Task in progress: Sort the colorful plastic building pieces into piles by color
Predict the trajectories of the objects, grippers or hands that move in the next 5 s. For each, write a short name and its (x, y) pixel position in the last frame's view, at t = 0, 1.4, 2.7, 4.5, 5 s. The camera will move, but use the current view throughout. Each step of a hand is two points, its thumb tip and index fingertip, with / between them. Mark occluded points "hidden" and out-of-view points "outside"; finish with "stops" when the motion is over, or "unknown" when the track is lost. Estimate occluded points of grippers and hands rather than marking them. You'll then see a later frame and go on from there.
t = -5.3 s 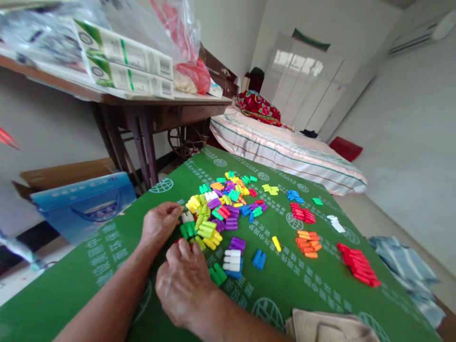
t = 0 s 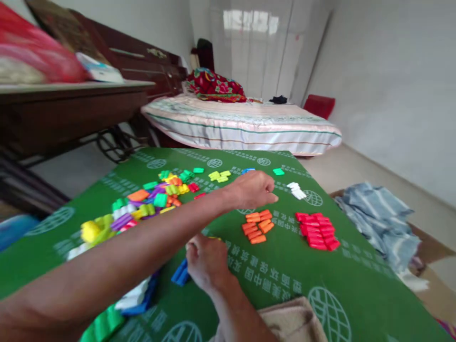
single red plastic peg: hidden (38, 331) outside hidden hidden
left hand: (274, 200)/(269, 199) outside/(34, 337) unknown

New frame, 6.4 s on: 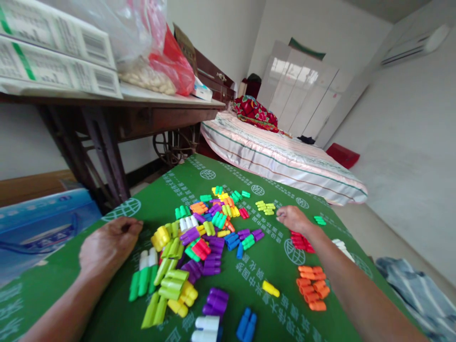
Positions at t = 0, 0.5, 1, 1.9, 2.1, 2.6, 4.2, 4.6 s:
red two-peg block: (244, 213) (242, 212) (292, 232) hidden hidden hidden hidden hidden
red two-peg block: (202, 249) (202, 249) (202, 249) (202, 249) (202, 249) (203, 259) (384, 300) hidden
right hand: (279, 219)/(277, 220) (243, 218)/(239, 215) (301, 236)/(288, 232) (240, 248)/(234, 243) (215, 254)/(209, 247) (205, 265)/(197, 262) (393, 308)/(375, 295) (266, 306)/(256, 289)

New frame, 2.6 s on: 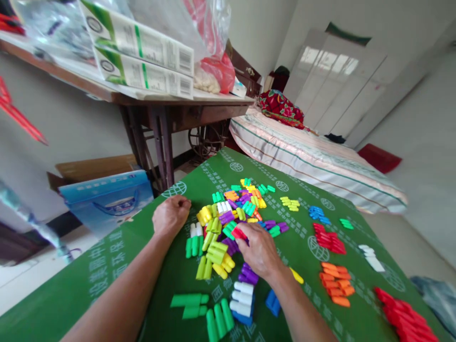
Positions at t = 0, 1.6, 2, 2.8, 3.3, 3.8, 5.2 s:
red two-peg block: (239, 234) (413, 307) hidden hidden hidden hidden hidden
lime green plastic block: (217, 252) (217, 252) (217, 252) (235, 260) (300, 270) (300, 224) (297, 214)
right hand: (240, 239)/(234, 235) (425, 316)/(404, 301) (293, 282)/(283, 267) (238, 268)/(233, 252) (298, 276)/(296, 263) (298, 227)/(297, 220) (241, 219)/(241, 219)

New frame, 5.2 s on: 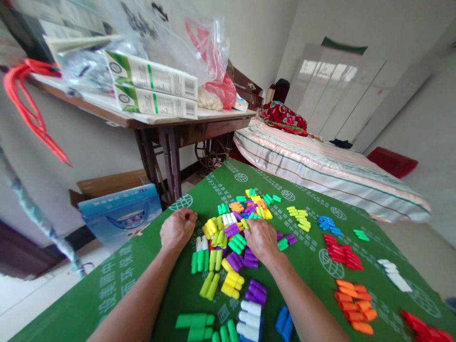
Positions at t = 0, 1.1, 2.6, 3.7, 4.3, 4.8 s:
small lime green block: (245, 224) (290, 211) hidden hidden hidden hidden
yellow two-peg block: (268, 215) (268, 215) (268, 215) (284, 231) (267, 261) (267, 261)
purple plastic block: (291, 239) (291, 239) (291, 239) hidden (289, 238) (278, 234)
right hand: (247, 230)/(247, 230) (289, 214)/(287, 213) (283, 216)/(281, 213) (282, 237)/(278, 232) (295, 245)/(281, 229) (281, 241)/(272, 232)

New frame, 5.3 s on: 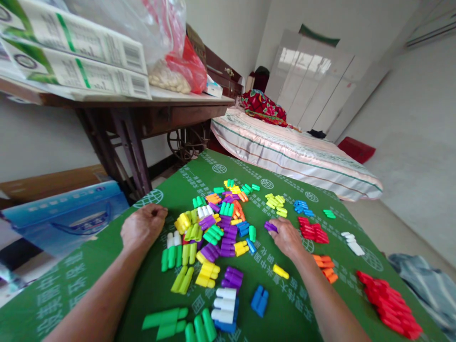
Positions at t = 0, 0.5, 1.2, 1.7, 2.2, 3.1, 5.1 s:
green two-peg block: (252, 233) (252, 233) (248, 250) (248, 253) (248, 253) (254, 246) hidden
left hand: (165, 210)/(163, 212) (166, 210)/(162, 212) (165, 209)/(162, 212) (165, 207)/(160, 210) (166, 211)/(162, 213) (252, 249)/(249, 252) (182, 187)/(180, 188)
right hand: (272, 231)/(268, 226) (256, 236)/(252, 226) (246, 257)/(243, 248) (267, 261)/(264, 251) (266, 261)/(260, 259) (268, 254)/(262, 245) unknown

